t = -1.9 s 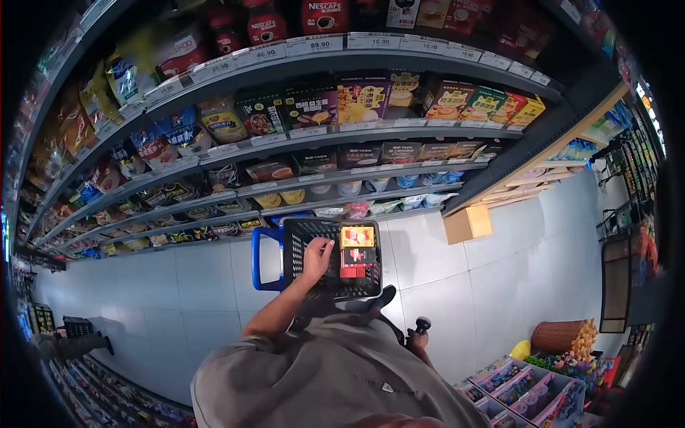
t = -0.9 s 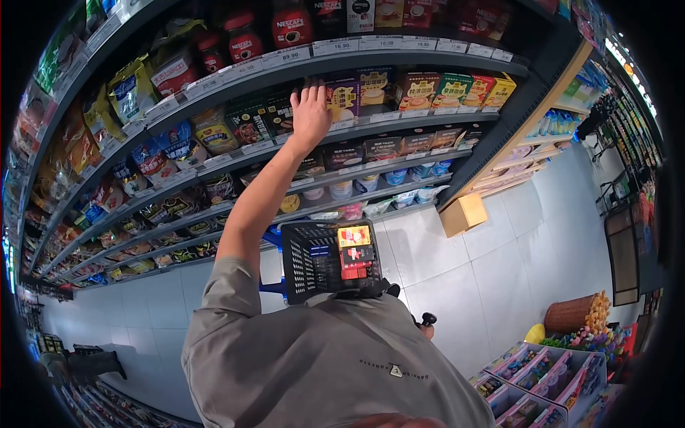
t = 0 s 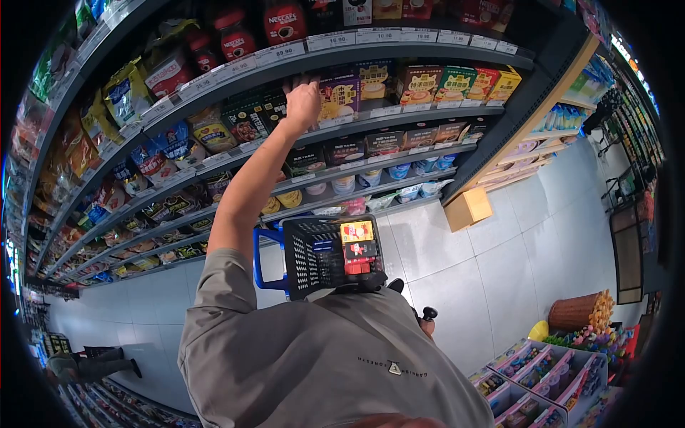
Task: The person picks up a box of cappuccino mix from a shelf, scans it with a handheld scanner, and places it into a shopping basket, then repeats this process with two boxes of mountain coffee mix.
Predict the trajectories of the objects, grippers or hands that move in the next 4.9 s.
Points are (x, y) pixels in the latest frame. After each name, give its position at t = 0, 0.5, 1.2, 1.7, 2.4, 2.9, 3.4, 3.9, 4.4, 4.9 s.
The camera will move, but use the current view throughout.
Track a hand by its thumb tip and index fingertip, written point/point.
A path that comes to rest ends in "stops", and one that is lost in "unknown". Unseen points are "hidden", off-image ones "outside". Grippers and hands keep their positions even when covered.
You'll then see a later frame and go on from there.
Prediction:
purple and yellow cappuccino box: (338, 96) (339, 101) (345, 94) (364, 118) (397, 236) (388, 246) (386, 240) (378, 242) (352, 232) (352, 234)
black handheld barcode scanner: (428, 315) (426, 318) (426, 318) (451, 296) (450, 259) (439, 272) (445, 267) (419, 270) (357, 293) (430, 252)
left hand: (316, 97)/(316, 79) (322, 98)/(321, 79) (323, 94)/(326, 76) (333, 137)/(319, 127) (366, 254)/(363, 246) (348, 256)/(349, 254) (356, 258)/(357, 248) (355, 249)/(352, 228) (336, 248)/(345, 229) (312, 239)/(335, 220)
right hand: (418, 319)/(425, 320) (418, 321)/(422, 323) (421, 319)/(421, 323) (436, 296)/(443, 297) (431, 265)/(437, 259) (415, 276)/(426, 270) (409, 270)/(423, 266) (377, 273)/(394, 262) (344, 291)/(350, 276) (404, 257)/(411, 248)

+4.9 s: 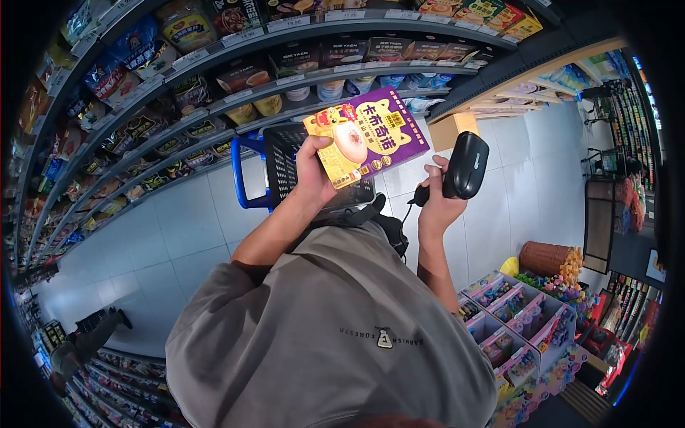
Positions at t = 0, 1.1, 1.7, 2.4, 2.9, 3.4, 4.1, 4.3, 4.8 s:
purple and yellow cappuccino box: (367, 137) (364, 152) (363, 134) (304, 85) (320, 89) stops
black handheld barcode scanner: (464, 167) (442, 139) (423, 126) (392, 200) (387, 208) stops
left hand: (329, 139)/(353, 119) (329, 141)/(355, 136) (337, 135)/(355, 132) (299, 90)/(316, 92) (307, 99)/(336, 97) (306, 98)/(328, 96) stops
right hand: (435, 168)/(442, 159) (414, 147)/(421, 144) (401, 144)/(416, 133) (378, 228)/(376, 222) (377, 235)/(374, 234) stops

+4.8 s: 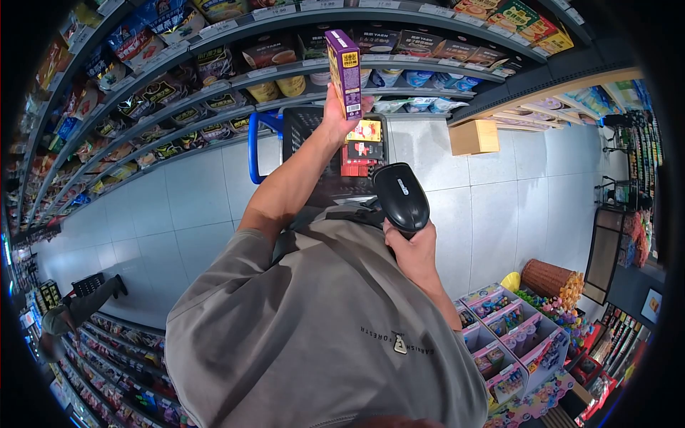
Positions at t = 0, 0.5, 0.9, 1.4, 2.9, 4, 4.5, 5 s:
purple and yellow cappuccino box: (345, 74) (346, 76) (348, 75) (348, 75) (415, 162) (426, 170) (392, 173) (331, 151)
black handheld barcode scanner: (401, 198) (403, 201) (404, 200) (408, 196) (478, 151) (480, 176) (442, 167) (430, 192)
left hand: (328, 84)/(354, 79) (330, 84)/(354, 81) (332, 84)/(355, 82) (332, 84)/(357, 81) (391, 179)/(398, 176) (367, 181)/(371, 176) (363, 177)/(368, 176) (317, 159)/(311, 149)
right hand: (390, 224)/(388, 222) (391, 227)/(387, 219) (391, 224)/(389, 214) (395, 222)/(397, 218) (474, 166)/(460, 152) (460, 185)/(468, 172) (425, 178)/(431, 169) (418, 197)/(420, 198)

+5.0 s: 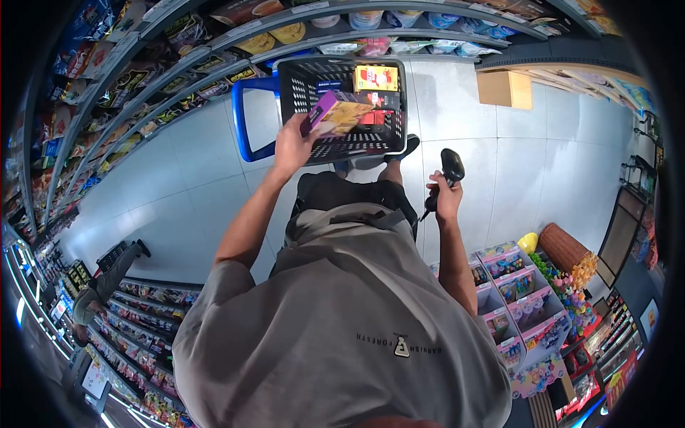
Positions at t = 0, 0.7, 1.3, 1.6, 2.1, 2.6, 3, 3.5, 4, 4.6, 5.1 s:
purple and yellow cappuccino box: (335, 114) (333, 111) (335, 100) stops
black handheld barcode scanner: (452, 168) (432, 222) (431, 238) (434, 241) (439, 236) (439, 235) (439, 225) (429, 221) (439, 205) (451, 208) (446, 205)
left hand: (316, 131)/(308, 119) (320, 110)/(323, 106) (325, 100)/(325, 97) (328, 97)/(328, 94) (323, 96)/(322, 95) (323, 96)/(323, 96) (332, 108)/(328, 103) (345, 126)/(343, 126) (352, 101)/(351, 98) unknown
right hand: (437, 172)/(439, 173) (420, 225)/(423, 228) (424, 237)/(425, 242) (426, 241)/(427, 246) (432, 236)/(433, 242) (432, 233)/(433, 238) (429, 225)/(431, 229) (417, 223)/(420, 225) (428, 206)/(428, 209) (441, 207)/(440, 213) (435, 204)/(435, 210)

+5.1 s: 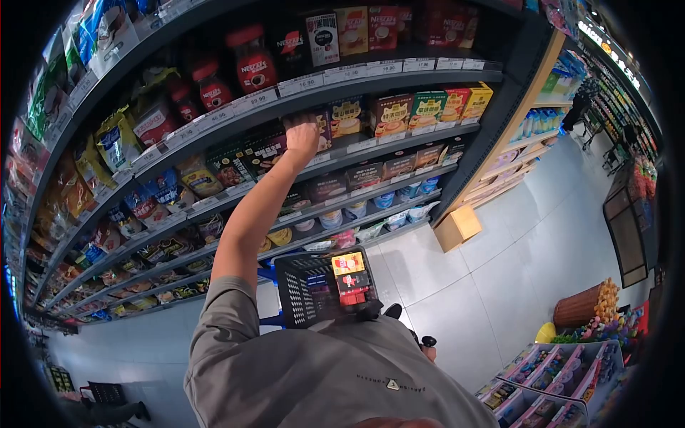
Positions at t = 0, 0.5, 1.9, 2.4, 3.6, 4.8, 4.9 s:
purple and yellow cappuccino box: (318, 131) (317, 134) (364, 278) (388, 311) (437, 347) (402, 332) (400, 331)
black handheld barcode scanner: (428, 341) (424, 334) (427, 294) (427, 319) (490, 336) (455, 350) (453, 351)
left hand: (312, 127)/(308, 110) (306, 131)/(306, 122) (320, 275)/(321, 262) (351, 309)/(351, 299) (425, 390)/(415, 362) (367, 359)/(371, 338) (365, 357)/(370, 336)
right hand: (418, 344)/(422, 350) (415, 336)/(419, 342) (414, 302)/(417, 298) (410, 329)/(414, 323) (478, 348)/(477, 337) (433, 361)/(440, 351) (429, 361)/(438, 352)

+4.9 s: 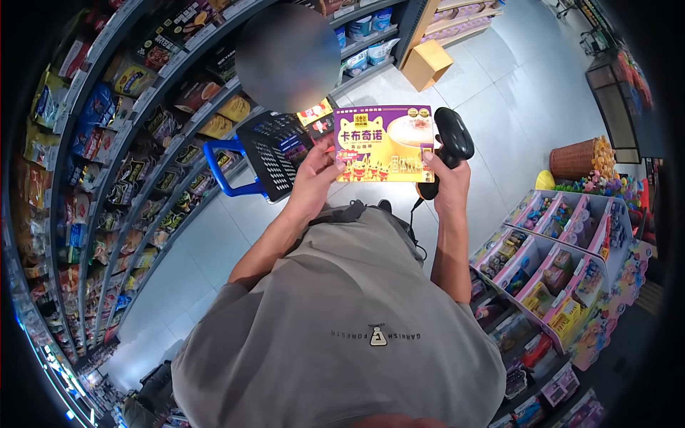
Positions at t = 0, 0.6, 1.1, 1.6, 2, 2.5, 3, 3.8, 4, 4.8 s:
purple and yellow cappuccino box: (383, 143) (336, 151) (337, 163) (330, 158) (336, 155) (367, 137) (367, 136) (372, 132) (377, 150) (307, 106)
black handheld barcode scanner: (453, 137) (431, 139) (413, 139) (398, 142) (398, 140) (442, 129) (432, 92) (444, 91) (453, 98) (449, 127)
left hand: (344, 163)/(343, 138) (346, 138)/(373, 143) (343, 142)/(370, 139) (336, 137)/(354, 132) (345, 134)/(364, 127) (311, 129)/(342, 122) (337, 141)/(351, 134) (354, 163)/(342, 142) (356, 168)/(343, 153) (295, 129)/(311, 121)
right hand: (427, 153)/(435, 145) (398, 161)/(403, 158) (384, 165)/(397, 145) (380, 162)/(384, 144) (386, 157)/(387, 153) (416, 143)/(422, 141) (408, 109)/(419, 105) (425, 118)/(425, 97) (436, 134)/(434, 103) (431, 134)/(434, 128)

